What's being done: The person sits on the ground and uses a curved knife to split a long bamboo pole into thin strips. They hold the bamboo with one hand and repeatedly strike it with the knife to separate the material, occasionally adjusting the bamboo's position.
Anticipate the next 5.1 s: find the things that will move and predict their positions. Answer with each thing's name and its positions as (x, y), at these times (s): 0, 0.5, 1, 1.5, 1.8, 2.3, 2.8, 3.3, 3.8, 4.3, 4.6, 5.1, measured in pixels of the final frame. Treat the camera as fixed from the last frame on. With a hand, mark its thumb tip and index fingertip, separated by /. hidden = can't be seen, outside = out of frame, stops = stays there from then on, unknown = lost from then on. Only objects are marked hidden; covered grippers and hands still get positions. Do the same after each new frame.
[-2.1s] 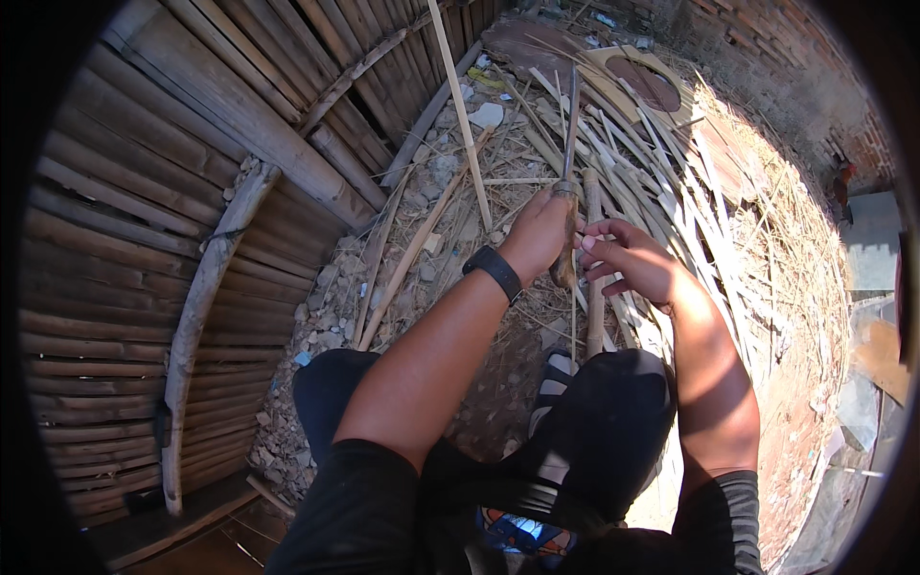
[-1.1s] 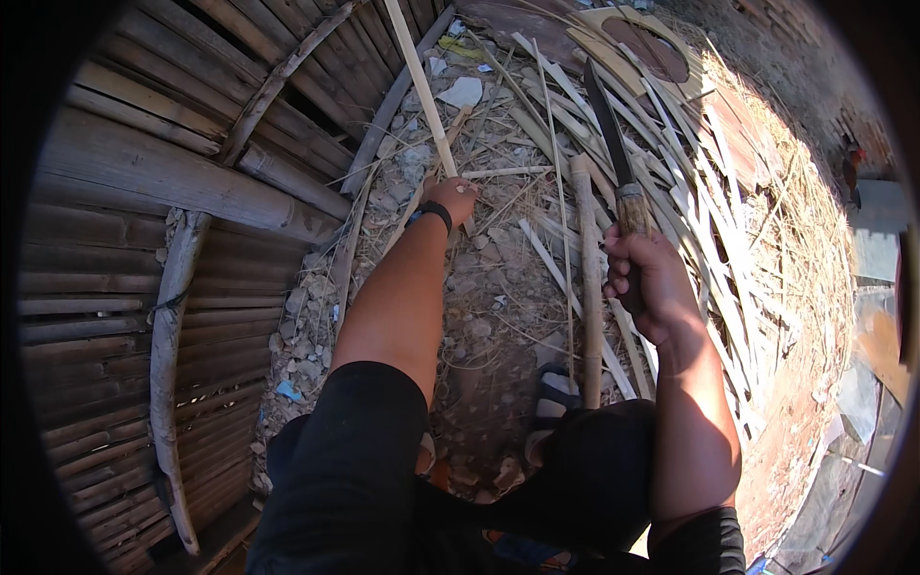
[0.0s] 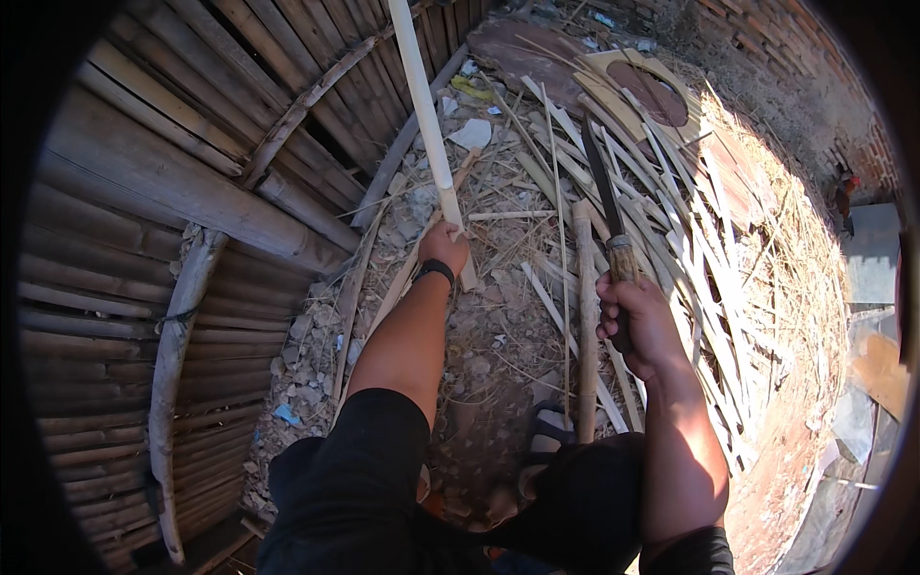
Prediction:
curved knife with wooden handle: (609, 206) (604, 189) (366, 269) (360, 262) (367, 246) (397, 235) (385, 266) (511, 189) (518, 174) (400, 231) (464, 184) (368, 250)
long pale bamboo strip: (428, 122) (388, 121) (424, 207) (424, 215) (412, 227) (440, 223) (393, 248) (355, 298) (340, 323) (381, 222) (409, 209) (397, 203)
left hand: (463, 236)/(451, 231) (374, 261)/(358, 274) (308, 350)/(279, 342) (319, 353)/(299, 338) (316, 355)/(296, 341) (321, 358)/(299, 346) (308, 355)/(287, 346) (300, 373)/(281, 355) (296, 371)/(282, 356) (283, 354)/(264, 343) (298, 352)/(280, 341) (292, 349)/(274, 340)
right hand: (605, 288)/(602, 286) (593, 279)/(597, 272) (466, 368)/(480, 319) (460, 344)/(473, 313) (462, 333)/(473, 302) (490, 325)/(497, 291) (503, 322)/(507, 284) (537, 282)/(541, 255) (542, 281)/(548, 258) (500, 313)/(505, 285) (527, 293)/(532, 266) (488, 318)/(494, 286)

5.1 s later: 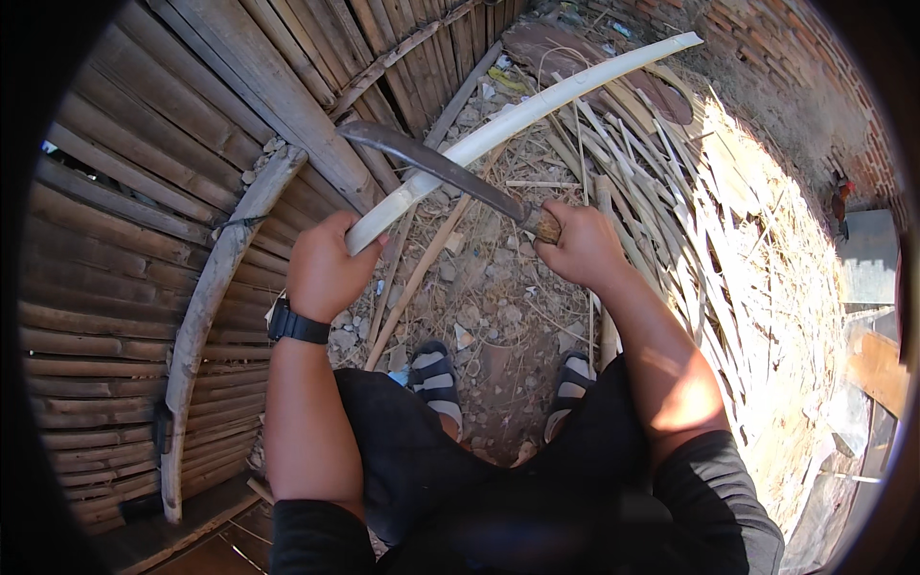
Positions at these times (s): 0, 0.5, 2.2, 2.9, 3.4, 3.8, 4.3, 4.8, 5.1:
curved knife with wooden handle: (454, 174) (458, 200) (502, 152) (515, 133) (420, 220) (408, 222) (431, 209) (416, 223) (440, 194)
long pale bamboo strip: (482, 141) (491, 162) (492, 146) (495, 142) (514, 145) (540, 143) (547, 149) (536, 140) (535, 137)
left hand: (384, 240)/(362, 235) (379, 251)/(361, 243) (384, 242)/(365, 231) (382, 241)/(362, 234) (409, 245)/(391, 226) (439, 246)/(424, 229) (456, 243)/(444, 228) (454, 239)/(432, 225) (446, 243)/(423, 232)
right hand: (551, 235)/(554, 213) (565, 239)/(565, 215) (575, 230)/(578, 209) (570, 209)/(586, 191) (523, 259)/(526, 225) (513, 264)/(514, 231) (528, 256)/(527, 226) (528, 257)/(524, 225) (539, 243)/(540, 211)

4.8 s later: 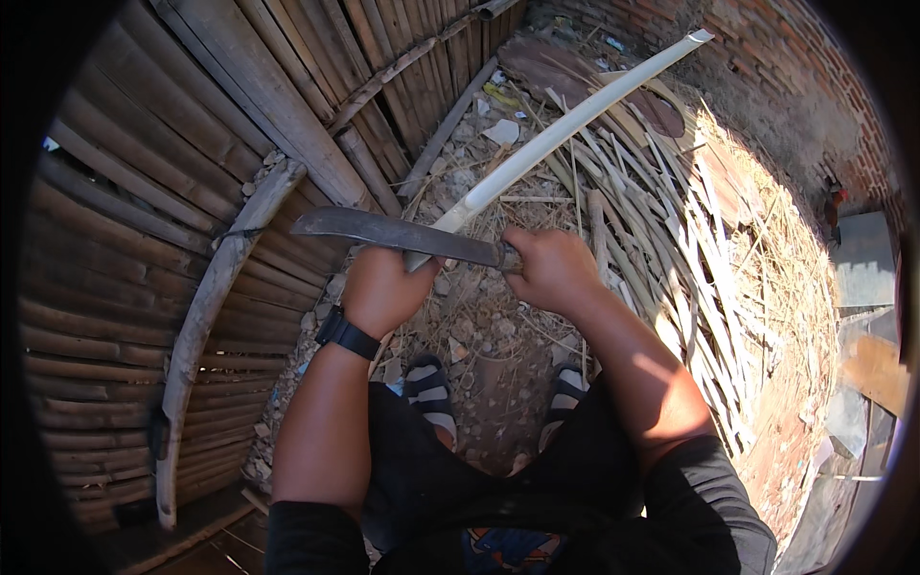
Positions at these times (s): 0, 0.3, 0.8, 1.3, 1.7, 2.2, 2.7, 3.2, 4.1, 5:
curved knife with wooden handle: (410, 237) (432, 209) (498, 164) (501, 158) (486, 161) (434, 226) (533, 157) (588, 126) (540, 141) (454, 214)
long pale bamboo strip: (526, 157) (525, 154) (517, 164) (524, 164) (517, 160) (511, 169) (516, 172) (508, 160) (494, 126) (512, 144)
left hand: (446, 254)/(425, 239) (438, 257)/(416, 247) (423, 254)/(398, 240) (415, 254)/(390, 239) (400, 256)/(377, 242) (392, 261)/(373, 249) (393, 263)/(374, 251) (389, 260)/(368, 252) (379, 244)/(357, 233) (390, 262)/(378, 258)
right hand: (519, 270)/(514, 239) (530, 257)/(530, 225) (546, 236)/(547, 209) (552, 234)/(554, 210) (544, 239)/(548, 214) (537, 254)/(533, 221) (570, 226)/(572, 199) (599, 205)/(605, 182) (580, 220)/(586, 202) (553, 242)/(553, 220)

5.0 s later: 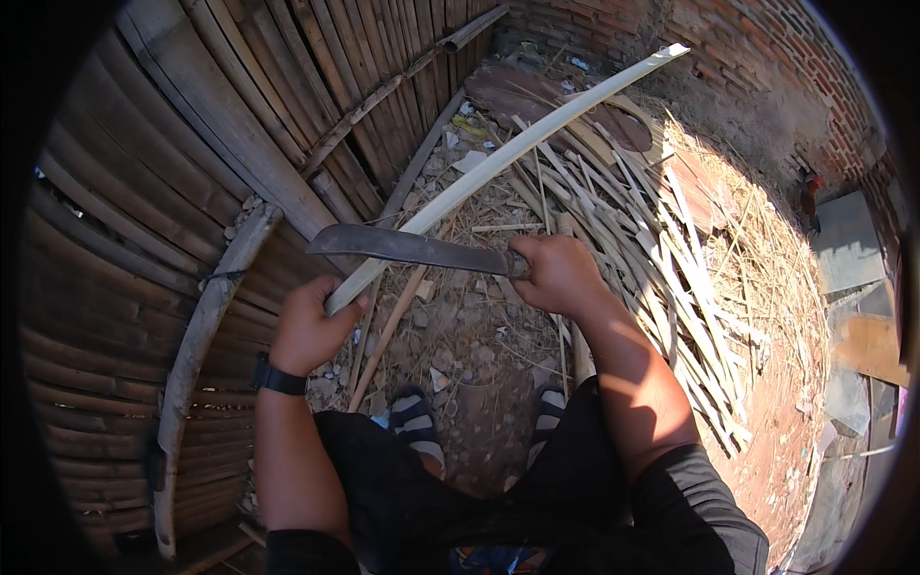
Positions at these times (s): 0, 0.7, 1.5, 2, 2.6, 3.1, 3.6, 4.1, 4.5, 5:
curved knife with wooden handle: (423, 250) (518, 173) (523, 159) (488, 173) (423, 251) (478, 198) (524, 170) (564, 145) (543, 151) (565, 153)
long pale bamboo strip: (471, 180) (481, 211) (478, 182) (478, 177) (477, 186) (483, 203) (480, 205) (470, 167) (468, 173) (481, 190)
left hand: (363, 300)/(353, 296) (368, 307)/(351, 297) (354, 293)/(337, 284) (355, 287)/(338, 279) (352, 289)/(333, 281) (356, 300)/(340, 291) (352, 299)/(333, 288) (346, 288)/(329, 284) stops
right hand: (519, 270)/(518, 248) (538, 250)/(544, 230) (553, 242)/(558, 226) (537, 255)/(538, 232) (526, 276)/(521, 248) (541, 248)/(551, 234) (550, 240)/(560, 228) (569, 231)/(574, 218) (560, 233)/(571, 221) (591, 227)/(594, 210)

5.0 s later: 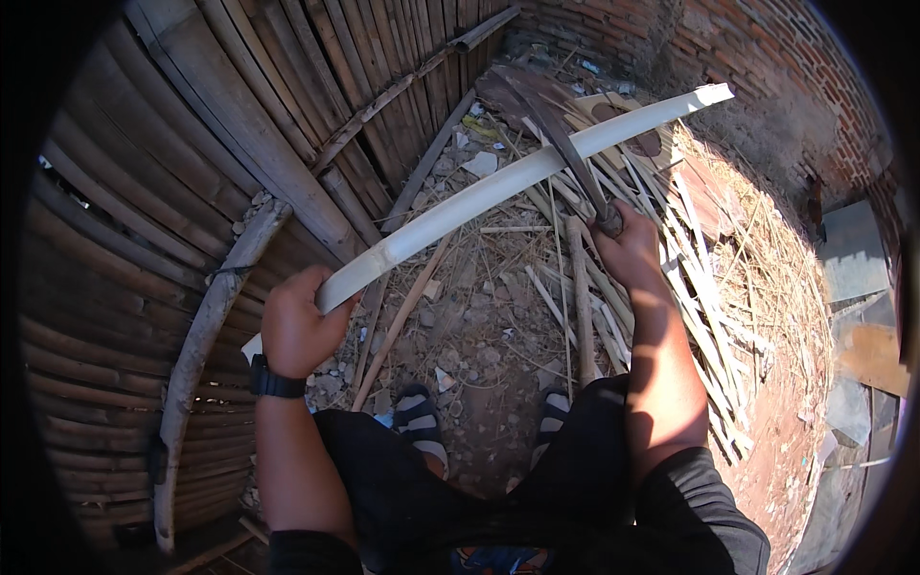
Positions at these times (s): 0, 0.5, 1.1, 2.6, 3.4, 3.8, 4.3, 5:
curved knife with wooden handle: (569, 155) (542, 151) (421, 252) (590, 151) (477, 192) (469, 194) (503, 190) (486, 207)
long pale bamboo strip: (486, 193) (476, 163) (477, 169) (482, 190) (490, 163) (487, 170) (481, 222) (496, 199)
left hand: (348, 293)/(329, 283) (347, 283)/(328, 280) (360, 290)/(344, 285) (352, 295)/(334, 282) (365, 275)/(348, 270) (373, 280)/(353, 273) (365, 307)/(347, 295) (364, 302)/(347, 292)
right hand: (595, 230)/(598, 213) (560, 245)/(564, 227) (525, 268)/(524, 242) (578, 224)/(583, 211) (538, 257)/(541, 240) (534, 256)/(533, 234) (545, 261)/(546, 243) (557, 255)/(562, 239)

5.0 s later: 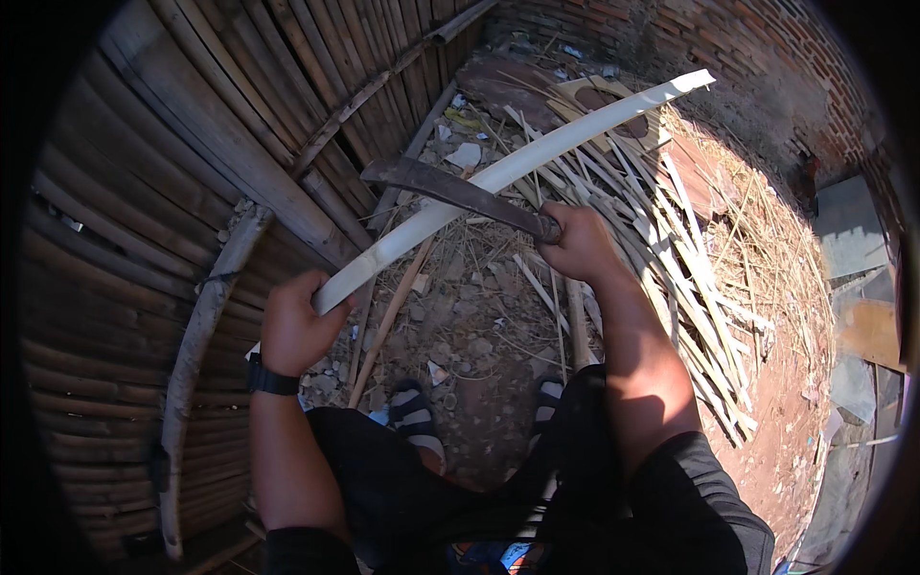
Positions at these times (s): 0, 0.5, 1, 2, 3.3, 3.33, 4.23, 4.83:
curved knife with wooden handle: (467, 197) (547, 154) (509, 153) (398, 299) (396, 306) (388, 305) (372, 413) (371, 384)
long pale bamboo strip: (474, 188) (463, 163) (428, 238) (404, 330) (380, 311) (376, 310) (392, 310) (390, 308)
left hand: (348, 298)/(331, 290) (346, 285)/(329, 279) (290, 386)/(270, 378) (344, 538)/(337, 549) (319, 522)/(313, 537) (318, 523)/(312, 537) (322, 517)/(305, 528) (315, 522)/(299, 530)
right hand: (541, 242)/(546, 225) (556, 224)/(560, 214) (538, 237)/(543, 226) (494, 315)/(484, 295) (480, 343)/(476, 321) (479, 342)/(476, 319) (469, 384)/(456, 365) (472, 363)/(461, 335)

